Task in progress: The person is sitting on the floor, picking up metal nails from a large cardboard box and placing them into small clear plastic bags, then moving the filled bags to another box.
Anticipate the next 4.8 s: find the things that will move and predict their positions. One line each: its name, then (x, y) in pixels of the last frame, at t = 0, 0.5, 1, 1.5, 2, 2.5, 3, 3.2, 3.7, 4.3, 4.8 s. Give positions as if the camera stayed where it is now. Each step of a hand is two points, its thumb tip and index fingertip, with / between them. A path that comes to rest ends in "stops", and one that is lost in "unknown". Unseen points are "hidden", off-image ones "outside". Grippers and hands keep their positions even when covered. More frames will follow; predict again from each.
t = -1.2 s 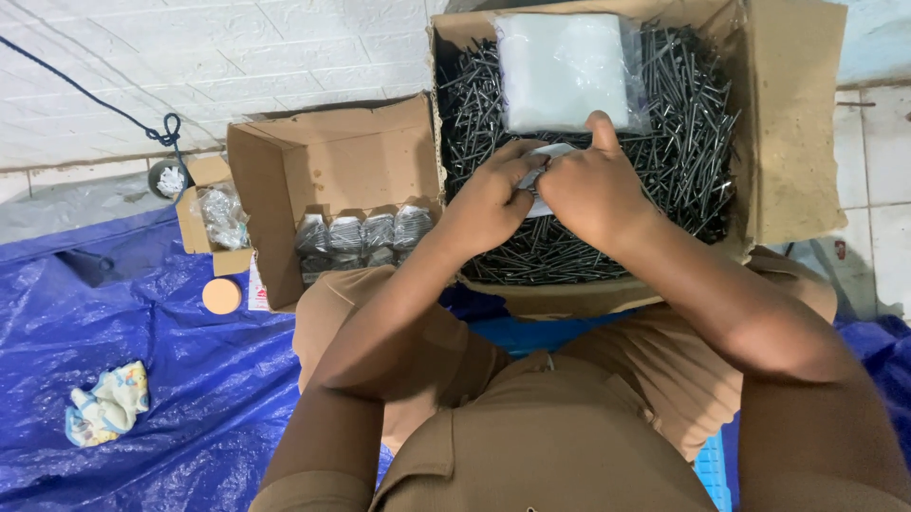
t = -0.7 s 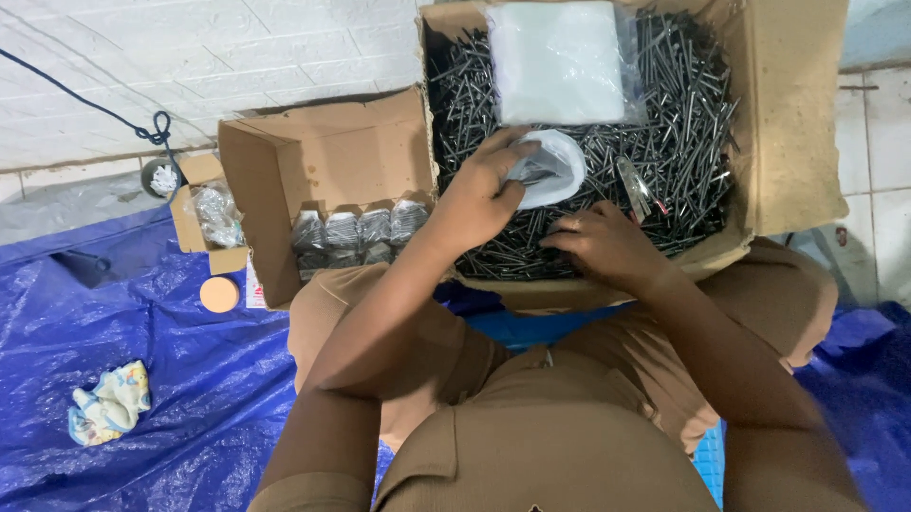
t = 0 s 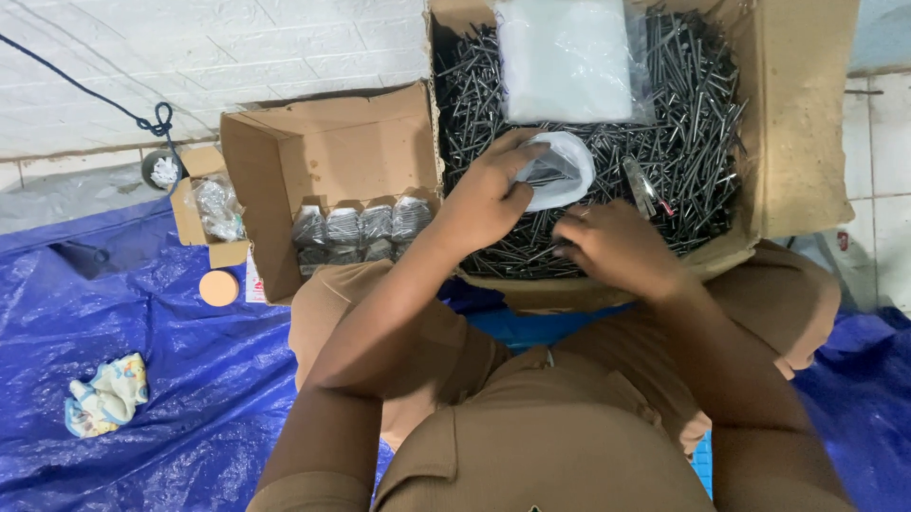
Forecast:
small bunch of metal nails: hidden (511, 261) (547, 169) (534, 165) hidden hidden hidden hidden hidden hidden hidden
small bunch of metal nails: hidden hidden hidden hidden hidden hidden (619, 202) (592, 160) (540, 178) hidden hidden
right hand: (567, 251)/(557, 233) (509, 273)/(501, 258) (551, 162)/(549, 168) (542, 162)/(557, 180) (565, 255)/(558, 243) (550, 258)/(539, 254) (602, 230)/(591, 219) (581, 175)/(576, 165) (561, 177)/(551, 175) (546, 195)/(558, 202) (564, 204)/(554, 196)

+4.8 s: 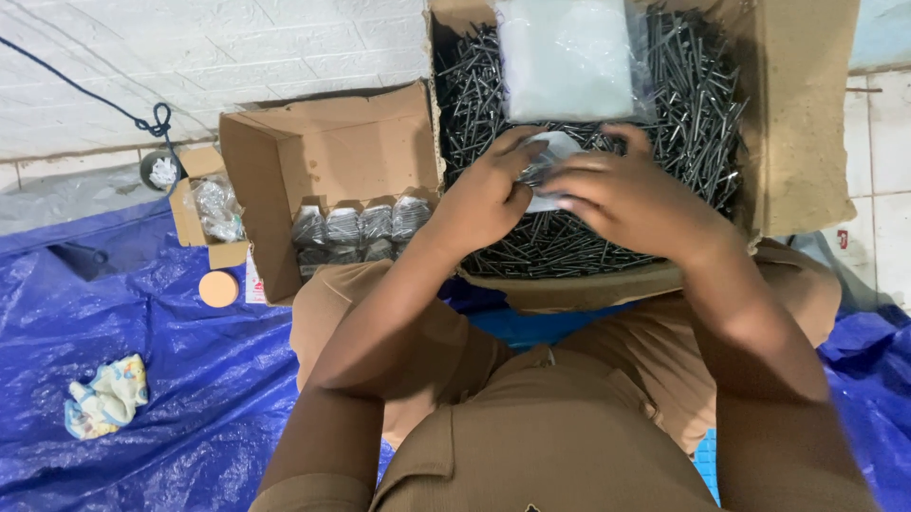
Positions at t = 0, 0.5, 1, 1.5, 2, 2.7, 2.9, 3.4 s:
small bunch of metal nails: hidden hidden (573, 255) (545, 165) (527, 173) hidden hidden hidden
right hand: (564, 203)/(553, 195) (514, 232)/(506, 228) (582, 265)/(560, 251) (543, 172)/(551, 157) (537, 166)/(568, 185) (582, 233)/(581, 216) (580, 232)/(578, 218) (623, 190)/(618, 180)

